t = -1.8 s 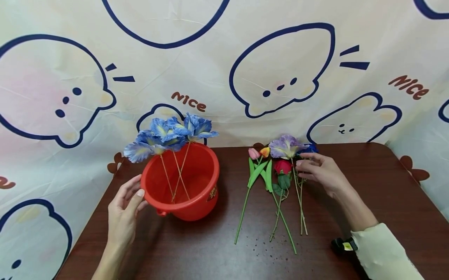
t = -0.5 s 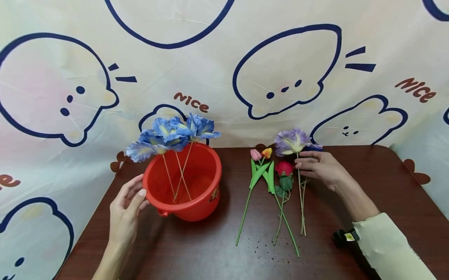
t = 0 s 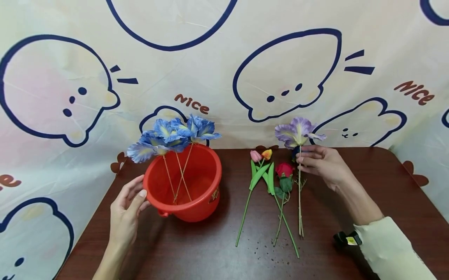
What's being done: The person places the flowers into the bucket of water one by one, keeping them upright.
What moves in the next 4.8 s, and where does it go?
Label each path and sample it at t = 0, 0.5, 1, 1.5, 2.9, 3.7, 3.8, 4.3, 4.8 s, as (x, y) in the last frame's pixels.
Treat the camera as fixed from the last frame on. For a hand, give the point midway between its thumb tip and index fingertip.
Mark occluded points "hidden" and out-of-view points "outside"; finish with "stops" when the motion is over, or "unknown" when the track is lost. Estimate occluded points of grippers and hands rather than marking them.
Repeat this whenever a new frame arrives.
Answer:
purple iris flower: (297, 138) (293, 126) (285, 111) (275, 101) (225, 80) (212, 110) (210, 110) (206, 112) (207, 113)
right hand: (295, 153) (287, 143) (278, 129) (267, 119) (218, 101) (206, 126) (205, 127) (200, 129) (202, 131)

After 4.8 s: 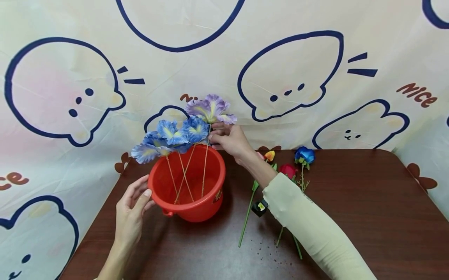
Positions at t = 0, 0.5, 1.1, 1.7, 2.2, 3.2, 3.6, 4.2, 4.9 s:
purple iris flower: (211, 114) (215, 117) (219, 122) (221, 122) (221, 122) (222, 127) stops
right hand: (206, 132) (209, 135) (211, 138) (208, 138) (200, 141) (197, 149) (227, 146) (273, 151) (301, 161)

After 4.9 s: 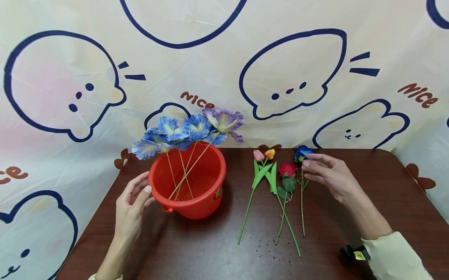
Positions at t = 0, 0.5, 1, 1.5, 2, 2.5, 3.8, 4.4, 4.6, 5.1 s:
blue rose: (303, 155) (303, 155) (303, 155) (303, 157) (306, 148) (306, 134) (239, 78) (213, 65) (201, 72) (183, 98)
right hand: (301, 160) (306, 165) (298, 170) (296, 172) (302, 164) (302, 152) (234, 109) (208, 98) (196, 104) (182, 124)

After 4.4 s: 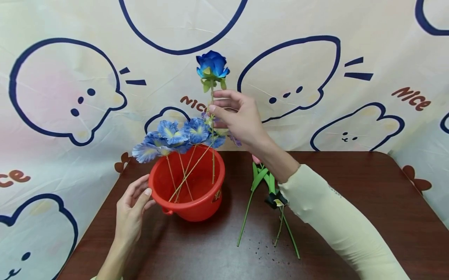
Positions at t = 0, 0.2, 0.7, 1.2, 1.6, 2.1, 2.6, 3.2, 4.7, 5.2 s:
blue rose: (212, 70) (200, 77) (183, 102) (174, 123) (174, 134) (170, 135) (166, 136) stops
right hand: (207, 102) (196, 107) (182, 127) (175, 146) (177, 154) (176, 154) (182, 150) (221, 138) (288, 169) (291, 179)

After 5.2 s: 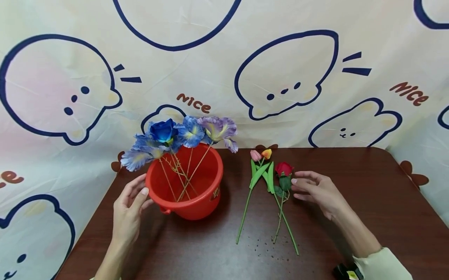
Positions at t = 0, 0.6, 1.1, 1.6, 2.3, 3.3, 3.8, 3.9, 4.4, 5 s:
red rose: (283, 171) (283, 171) (281, 170) (281, 167) (279, 133) (248, 88) (229, 96) (226, 98) (225, 103) (210, 111)
right hand: (290, 177) (282, 186) (278, 187) (281, 183) (275, 154) (239, 117) (221, 121) (220, 122) (217, 125) (206, 133)

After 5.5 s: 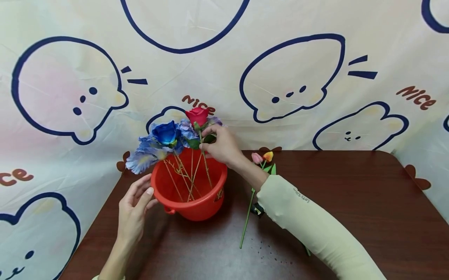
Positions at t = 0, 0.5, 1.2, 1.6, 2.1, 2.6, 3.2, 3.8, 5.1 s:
red rose: (198, 119) (192, 122) (180, 132) (181, 132) (188, 132) (185, 141) (183, 144) stops
right hand: (196, 142) (189, 146) (181, 156) (181, 156) (185, 153) (190, 150) (192, 151) (199, 146) (266, 148)

